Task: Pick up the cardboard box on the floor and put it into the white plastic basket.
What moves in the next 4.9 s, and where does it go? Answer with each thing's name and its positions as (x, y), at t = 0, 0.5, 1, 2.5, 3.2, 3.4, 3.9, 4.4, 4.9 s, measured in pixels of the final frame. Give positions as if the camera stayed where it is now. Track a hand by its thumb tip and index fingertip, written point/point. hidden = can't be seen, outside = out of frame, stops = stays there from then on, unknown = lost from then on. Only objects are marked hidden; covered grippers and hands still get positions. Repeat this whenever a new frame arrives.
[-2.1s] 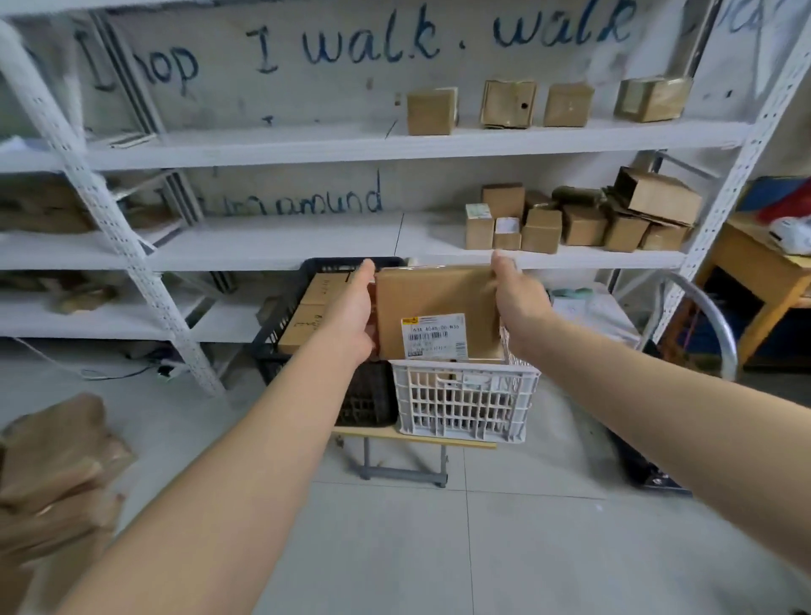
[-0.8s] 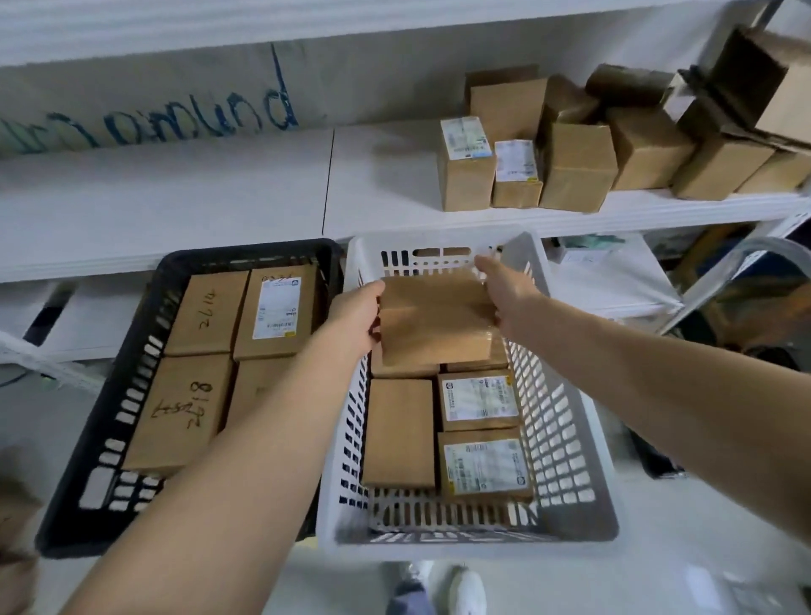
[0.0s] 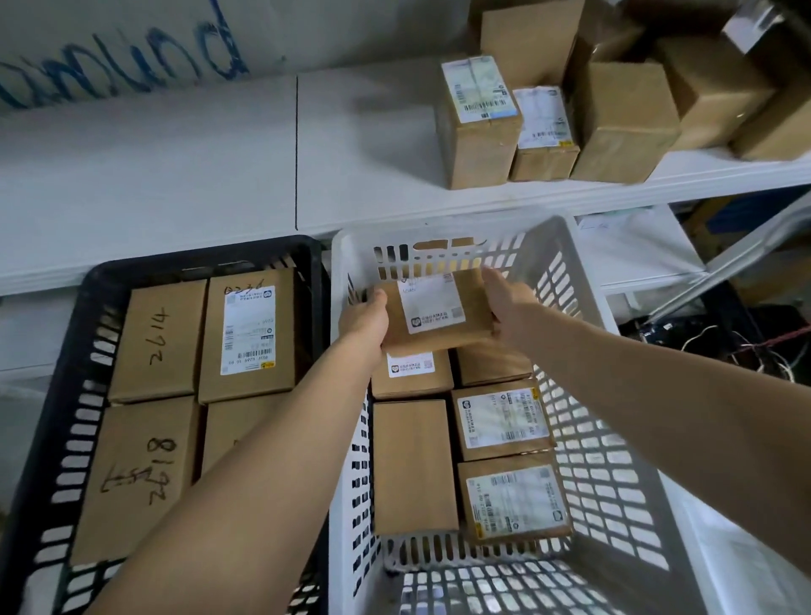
small cardboard box with yellow-cornered label: (435, 311) (422, 304) (411, 306) hidden hidden hidden hidden hidden hidden
right hand: (481, 266)/(480, 293) (461, 311)/(465, 303) (454, 299)/(449, 301) unknown

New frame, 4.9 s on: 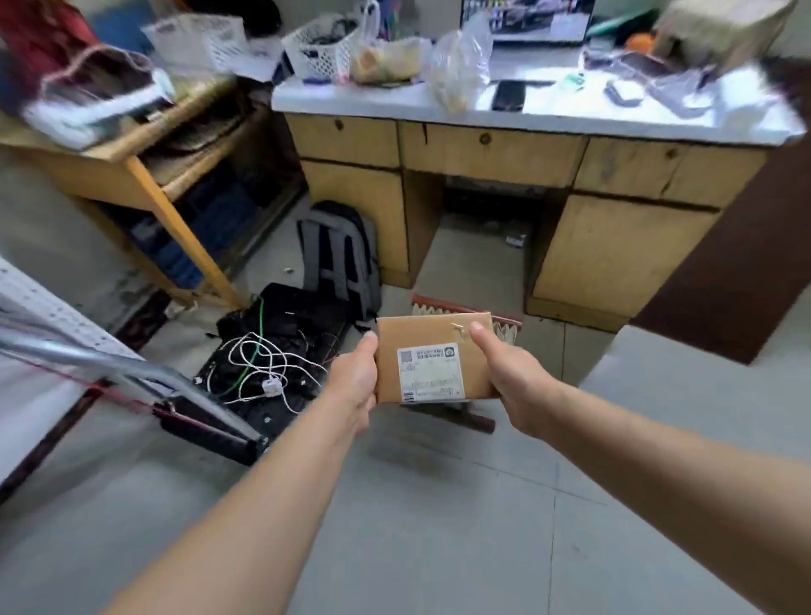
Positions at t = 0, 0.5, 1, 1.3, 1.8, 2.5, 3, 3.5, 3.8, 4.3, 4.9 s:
small cardboard box with pale QR label: (435, 358) outside hidden hidden hidden outside outside outside outside outside outside
left hand: (376, 337)/(392, 352) outside unknown
right hand: (468, 325)/(459, 350) outside/(61, 159) unknown

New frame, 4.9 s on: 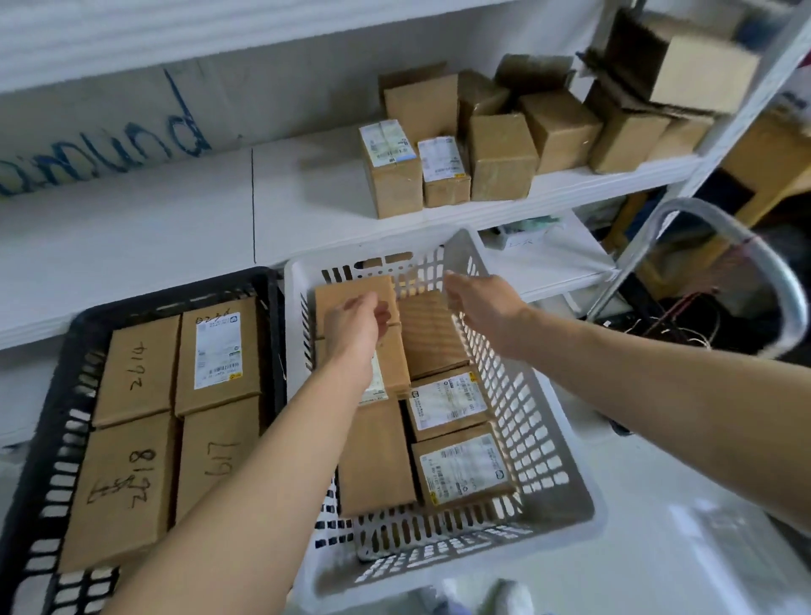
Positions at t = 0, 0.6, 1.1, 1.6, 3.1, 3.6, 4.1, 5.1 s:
plain cardboard box with a dark dot: hidden outside outside outside outside outside (373, 463) (378, 430)
left hand: (373, 297)/(384, 300) outside outside outside outside outside (270, 425)/(299, 449) (333, 416)/(332, 423)
right hand: (443, 277)/(449, 302) outside outside outside outside outside (439, 368)/(440, 374) (403, 383)/(406, 403)

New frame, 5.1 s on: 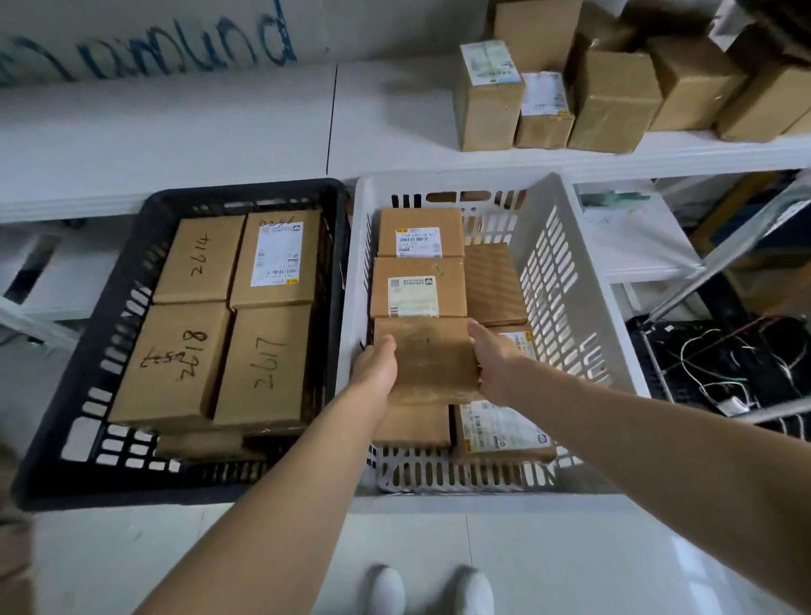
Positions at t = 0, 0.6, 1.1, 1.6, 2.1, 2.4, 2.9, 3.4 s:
left hand: (386, 335)/(380, 345) (420, 302)/(428, 308) outside outside outside outside outside outside
right hand: (464, 319)/(459, 343) (514, 306)/(509, 327) outside outside outside outside outside unknown

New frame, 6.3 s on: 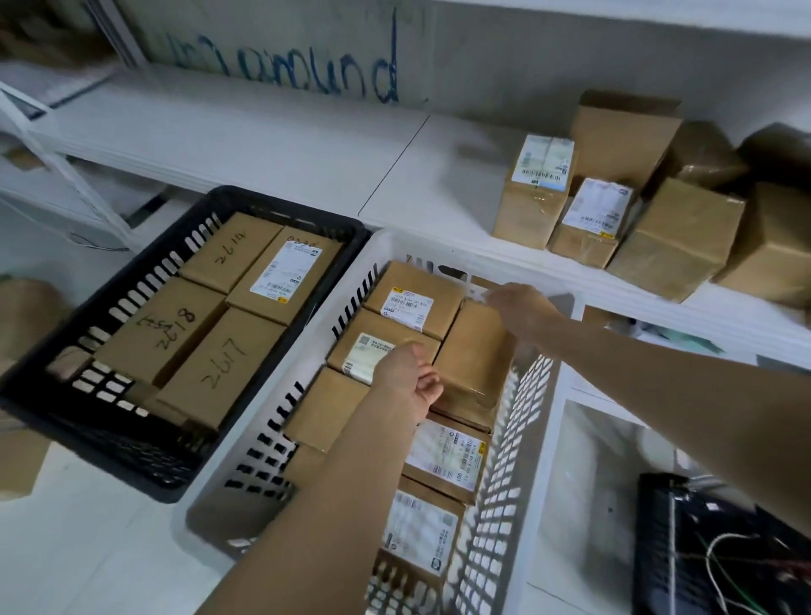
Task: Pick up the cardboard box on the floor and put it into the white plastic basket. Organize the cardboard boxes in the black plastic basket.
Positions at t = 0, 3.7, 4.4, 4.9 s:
cardboard box marked 2618: (162, 330) (162, 330) (170, 333) (180, 345)

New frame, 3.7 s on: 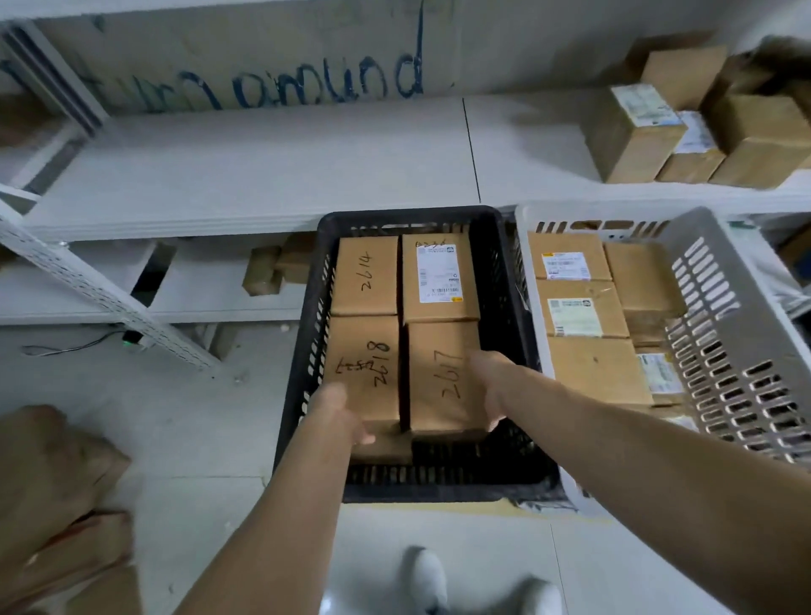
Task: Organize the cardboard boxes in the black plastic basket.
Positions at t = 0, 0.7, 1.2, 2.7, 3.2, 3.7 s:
cardboard box marked 2618: (364, 370) (365, 372) (370, 382) stops

